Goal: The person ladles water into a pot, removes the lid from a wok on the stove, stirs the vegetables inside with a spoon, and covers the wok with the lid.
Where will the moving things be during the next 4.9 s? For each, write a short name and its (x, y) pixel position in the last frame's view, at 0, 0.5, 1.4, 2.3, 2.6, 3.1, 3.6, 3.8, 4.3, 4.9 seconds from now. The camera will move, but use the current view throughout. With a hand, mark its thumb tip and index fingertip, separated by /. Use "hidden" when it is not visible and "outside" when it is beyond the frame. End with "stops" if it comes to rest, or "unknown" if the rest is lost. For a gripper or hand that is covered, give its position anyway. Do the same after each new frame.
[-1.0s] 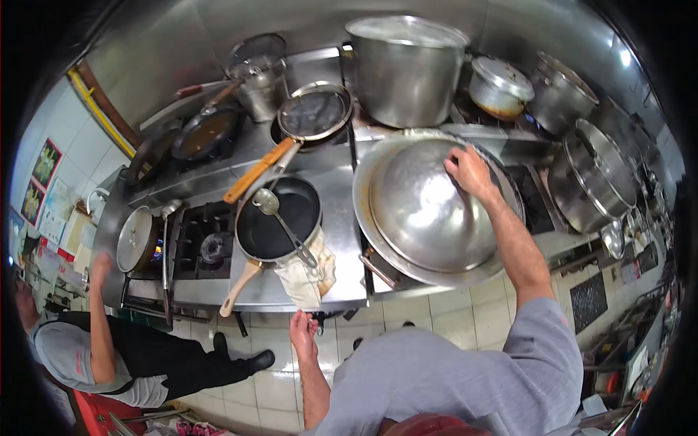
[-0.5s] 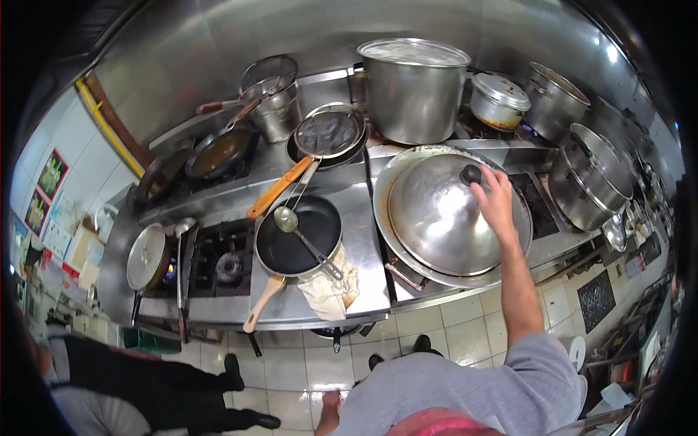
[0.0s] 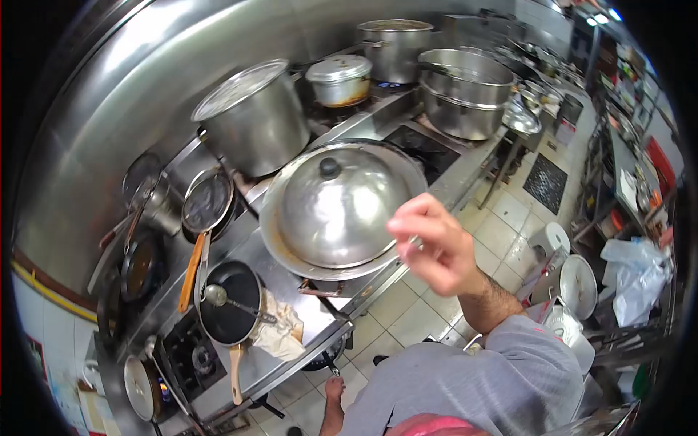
left hand: (343, 377)/(341, 379) (376, 353)/(372, 356) (400, 317)/(395, 318) (485, 223)/(480, 225) (519, 187)/(514, 188) (574, 146)/(572, 146) (577, 132)/(575, 133) (579, 129)/(576, 130) (584, 113)/(582, 113) (567, 109)/(563, 109)
right hand: (411, 247)/(389, 228) (597, 302)/(620, 286) (505, 204)/(499, 181) (568, 197)/(567, 189) (566, 179)/(564, 175) (580, 185)/(579, 185) (589, 143)/(588, 143) (589, 139)/(588, 139) (596, 147)/(596, 149) (598, 133)/(597, 134)

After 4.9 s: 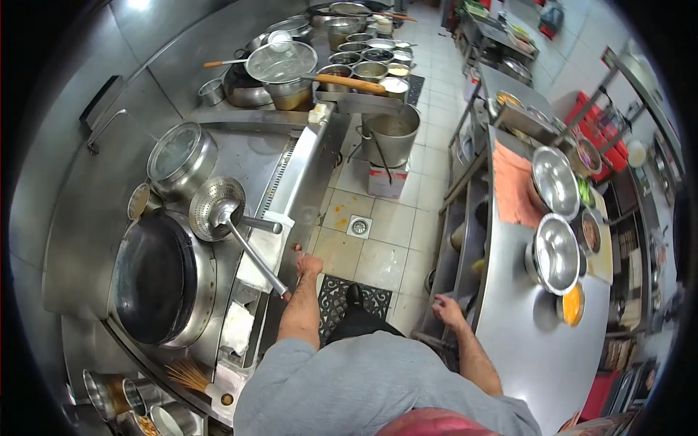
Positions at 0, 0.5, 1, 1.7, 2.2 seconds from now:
left hand: (321, 259)/(313, 256) (312, 250)/(303, 251) (314, 259)/(312, 258) (311, 264)/(306, 263) (363, 268)/(358, 264)
right hand: (434, 306)/(434, 296) (442, 299)/(443, 293) (435, 282)/(436, 278) (435, 276)/(433, 273) (424, 265)/(418, 261)

